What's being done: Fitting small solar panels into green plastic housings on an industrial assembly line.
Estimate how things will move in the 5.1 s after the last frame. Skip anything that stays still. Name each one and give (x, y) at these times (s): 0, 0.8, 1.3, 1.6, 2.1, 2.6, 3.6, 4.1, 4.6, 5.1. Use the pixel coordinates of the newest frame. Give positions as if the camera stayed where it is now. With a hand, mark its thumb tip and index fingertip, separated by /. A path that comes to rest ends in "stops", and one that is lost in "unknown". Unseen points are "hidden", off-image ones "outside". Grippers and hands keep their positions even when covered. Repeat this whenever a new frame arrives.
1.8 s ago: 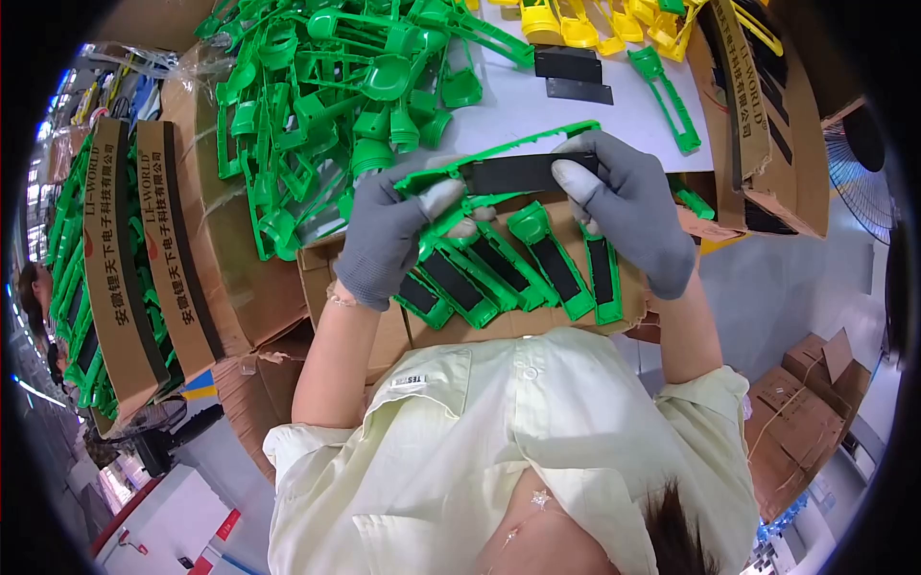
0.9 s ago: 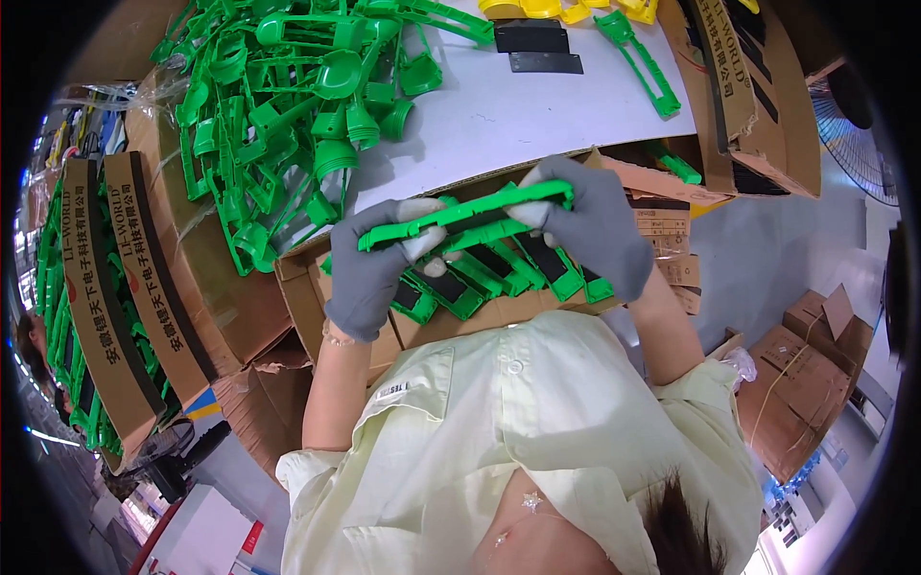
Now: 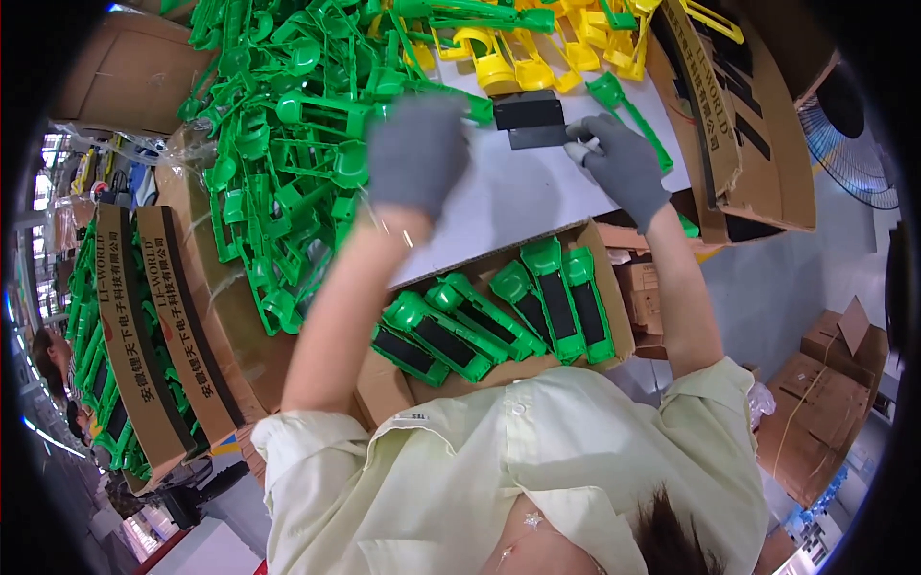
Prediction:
green plastic housing: (443, 98) (412, 147) (483, 256) (486, 266) (519, 313) (552, 312) (557, 304) stops
green plastic housing: hidden hidden hidden hidden hidden hidden (327, 157) (306, 191) (433, 251) (470, 285)
small black solar panel: (540, 137) (571, 138) (500, 262) (500, 272) (528, 313) (555, 323) (560, 310) stops
small black solar panel: hidden hidden hidden hidden hidden (517, 115) (517, 115) (519, 122) (466, 256) (484, 289)
left hand: (454, 128)/(461, 113) (364, 148)/(354, 138) (439, 274)/(448, 250) (464, 277)/(466, 254) (496, 305)/(503, 289) (533, 291)/(522, 248) (352, 158)/(303, 162) (263, 215)/(253, 222) (394, 278)/(400, 250) (438, 295)/(442, 271)
right hand: (571, 147)/(575, 130) (578, 150)/(582, 144) (529, 241)/(535, 235) (516, 263)/(531, 253) (566, 311)/(569, 299) (597, 232)/(608, 208) (557, 129)/(559, 103) (548, 133)/(553, 108) (519, 232)/(515, 214) (516, 277)/(523, 254)

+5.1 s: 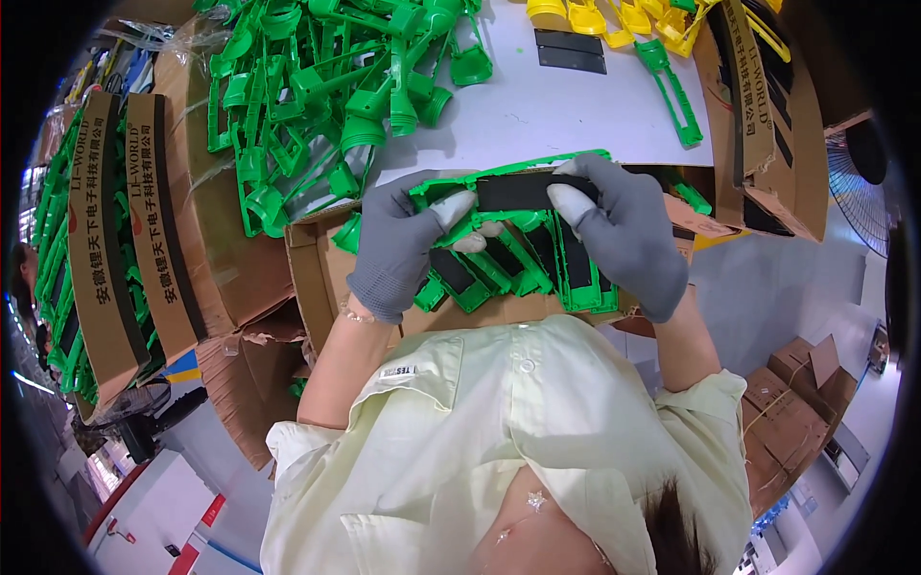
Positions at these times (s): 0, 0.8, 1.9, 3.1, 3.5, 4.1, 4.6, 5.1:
green plastic housing: (504, 194) (516, 234) (516, 224) stops
green plastic housing: hidden hidden outside (506, 187) (519, 186) (517, 231) (539, 223) (569, 207)
small black solar panel: (532, 191) (519, 240) (521, 231) stops
small black solar panel: (571, 60) (571, 60) (576, 46) (532, 188) (551, 185) (527, 235) (543, 228) (571, 215)
left hand: (469, 195)/(474, 174) (489, 213)/(480, 206) (286, 18)/outside (457, 203)/(470, 184) (468, 200)/(477, 174) (481, 237)/(487, 215) (515, 205)/(509, 191) (371, 74)/(353, 55)
right hand: (555, 196)/(563, 176) (573, 256)/(573, 225) (594, 61)/(593, 41) (557, 179)/(565, 164) (579, 183)/(586, 168) (599, 197)/(622, 178) (616, 222)/(618, 182) (558, 98)/(553, 75)

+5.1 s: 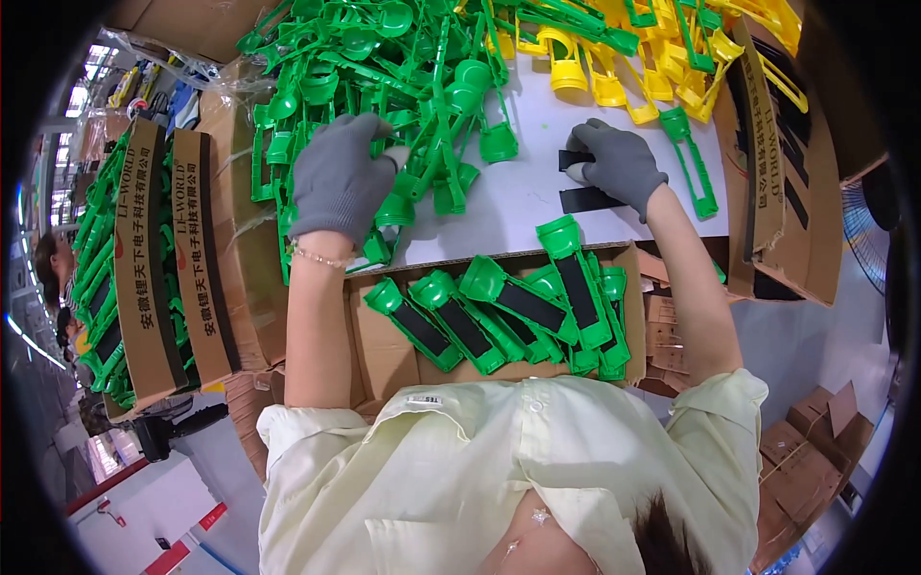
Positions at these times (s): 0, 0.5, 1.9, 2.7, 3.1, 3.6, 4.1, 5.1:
green plastic housing: (574, 283) (574, 283) (574, 283) (574, 283) (574, 283) (585, 280) (597, 319) (609, 317)
green plastic housing: hidden (452, 120) (490, 221) (523, 274) (551, 339) (557, 281) (580, 317) (583, 326)
small black solar panel: (580, 160) (576, 154) (534, 238) (540, 278) (557, 342) (563, 286) (586, 319) (582, 327)
left hand: (402, 153)/(385, 131) (461, 101)/(447, 84) (429, 234)/(440, 205) (497, 285)/(501, 261) (535, 328)/(541, 311) (541, 316)/(551, 293) (533, 349)/(545, 342) (326, 165)/(333, 132)
right hand: (579, 173)/(576, 148) (575, 169)/(574, 147) (579, 230)/(574, 205) (592, 264)/(623, 231) (584, 350)/(592, 347) (596, 312)/(602, 281) (622, 341)/(627, 310) (614, 200)/(616, 175)

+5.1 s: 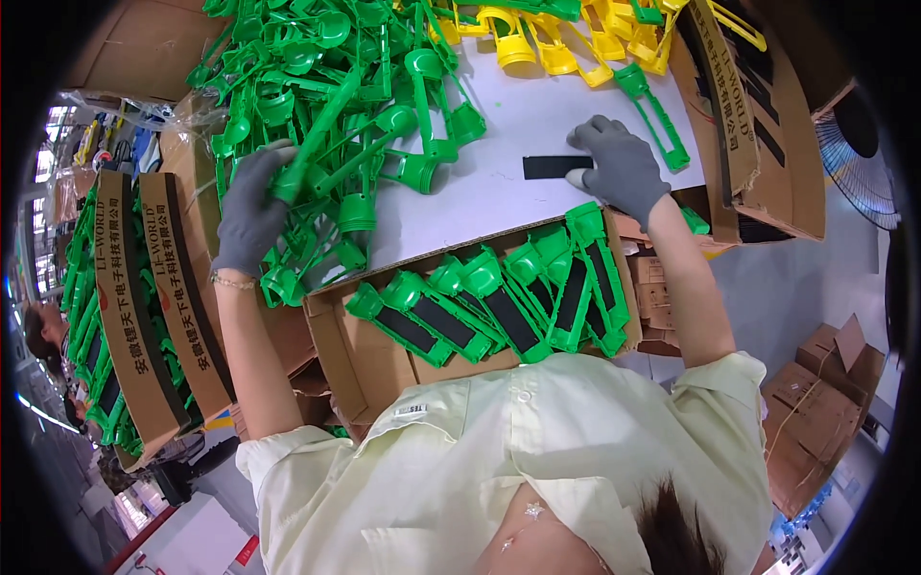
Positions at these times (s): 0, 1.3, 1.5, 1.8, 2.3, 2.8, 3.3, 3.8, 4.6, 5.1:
green plastic housing: (317, 137) (487, 253) (492, 275) (467, 328) (438, 308) (440, 308) hidden hidden hidden hidden
small black solar panel: (557, 167) (505, 251) (502, 277) (475, 328) (442, 312) hidden hidden hidden hidden hidden
yellow plastic housing: (734, 26) (734, 26) (734, 26) (734, 26) (734, 26) (734, 26) (734, 26) (710, 16) outside outside
green housing with black panel: (399, 323) (399, 323) (399, 323) (388, 332) (380, 338) (376, 324) (376, 324) hidden hidden hidden
shallow cardboard box: (472, 313) (472, 313) (472, 313) (472, 313) (476, 323) (467, 321) (492, 297) stops
left hand: (288, 181)/(289, 148) (455, 276)/(459, 246) (459, 297)/(462, 270) (425, 336)/(425, 317) (360, 317)/(340, 293) (505, 305)/(460, 251) (488, 301)/(461, 255) (453, 266)/(440, 236) (431, 233)/(430, 207) (452, 228)/(455, 201)
right hand: (581, 165)/(579, 139) (543, 236)/(567, 189) (535, 276)/(545, 260) (525, 330)/(532, 314) (558, 294)/(602, 239) (568, 302)/(591, 255) (755, 162)/(770, 133) (737, 46)/(739, 14) unknown

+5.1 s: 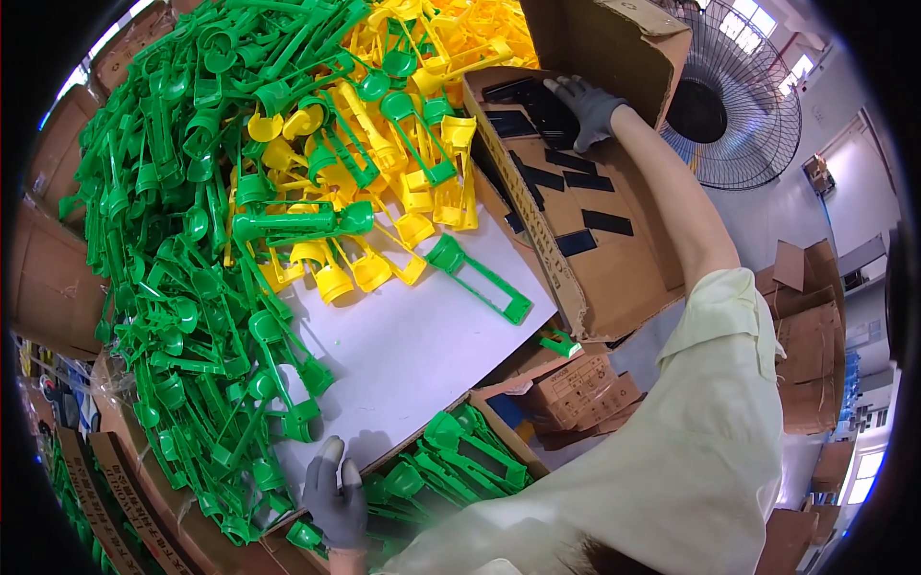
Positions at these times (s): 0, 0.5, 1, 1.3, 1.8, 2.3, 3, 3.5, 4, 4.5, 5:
green plastic housing: hidden hidden hidden hidden hidden hidden hidden hidden hidden (232, 458) (266, 410)
small black solar panel: hidden hidden hidden hidden hidden hidden hidden hidden hidden (416, 359) (438, 368)
stack of black solar panels: (554, 112) (551, 110) (555, 112) (552, 113) (555, 117) (546, 95) (371, 318) (388, 313) (372, 325) stops
left hand: (345, 465)/(337, 445) (354, 462)/(348, 441) (355, 460)/(347, 440) (356, 456)/(348, 436) (356, 453)/(350, 435) (356, 457)/(347, 439) (431, 349)/(361, 305) (426, 346)/(370, 295) (376, 409)/(339, 378) (242, 441)/(229, 415) (280, 365)/(269, 367)
right hand: (586, 145)/(548, 79) (580, 129)/(545, 74) (583, 129)/(556, 84) (581, 134)/(549, 89) (580, 142)/(552, 94) (569, 133)/(553, 71) (414, 335)/(369, 296) (649, 203)/(660, 167) (444, 364)/(428, 345) (438, 353)/(442, 334) (442, 379)/(450, 366)

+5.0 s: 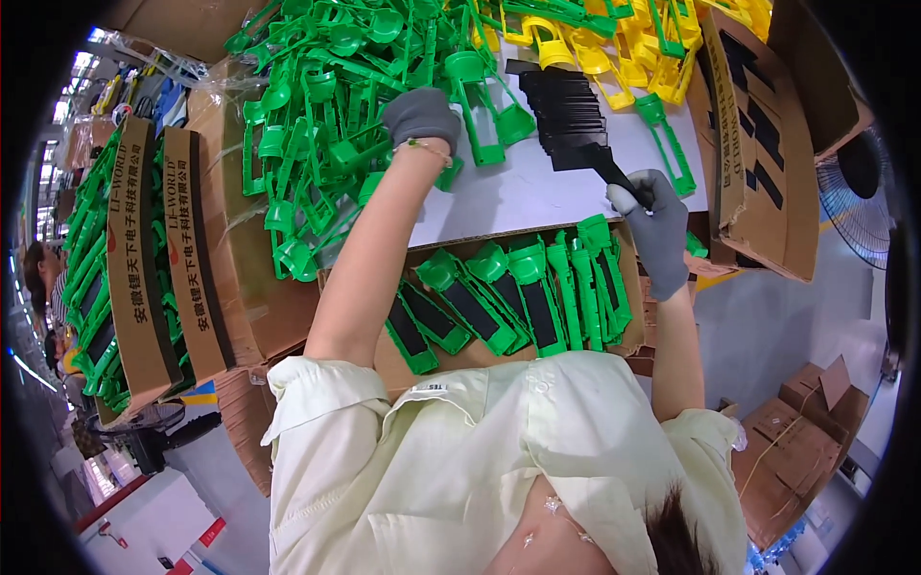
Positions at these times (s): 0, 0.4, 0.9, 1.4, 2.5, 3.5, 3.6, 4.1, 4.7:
green plastic housing: (420, 137) (384, 161) (515, 257) (518, 267) (349, 324) (421, 308) stops
green plastic housing: (475, 108) (475, 108) (475, 108) (475, 108) (475, 108) (475, 108) (475, 108) (477, 117) (418, 144)
small black solar panel: (619, 178) (597, 202) (541, 259) (529, 271) (355, 331) (427, 316) stops
left hand: (449, 112)/(431, 112) (361, 158)/(359, 130) (474, 261)/(482, 240) (494, 267)/(499, 252) (338, 301)/(335, 276) (386, 266)/(375, 240) (398, 194)/(389, 167) (448, 86)/(498, 76) (368, 170)/(386, 146)
right hand: (613, 191)/(623, 186) (615, 210)/(613, 201) (564, 253)/(557, 238) (547, 263)/(552, 244) (471, 317)/(492, 291) (600, 176)/(604, 161) (611, 171)/(612, 150) (613, 177)/(613, 153) (617, 180)/(620, 166)

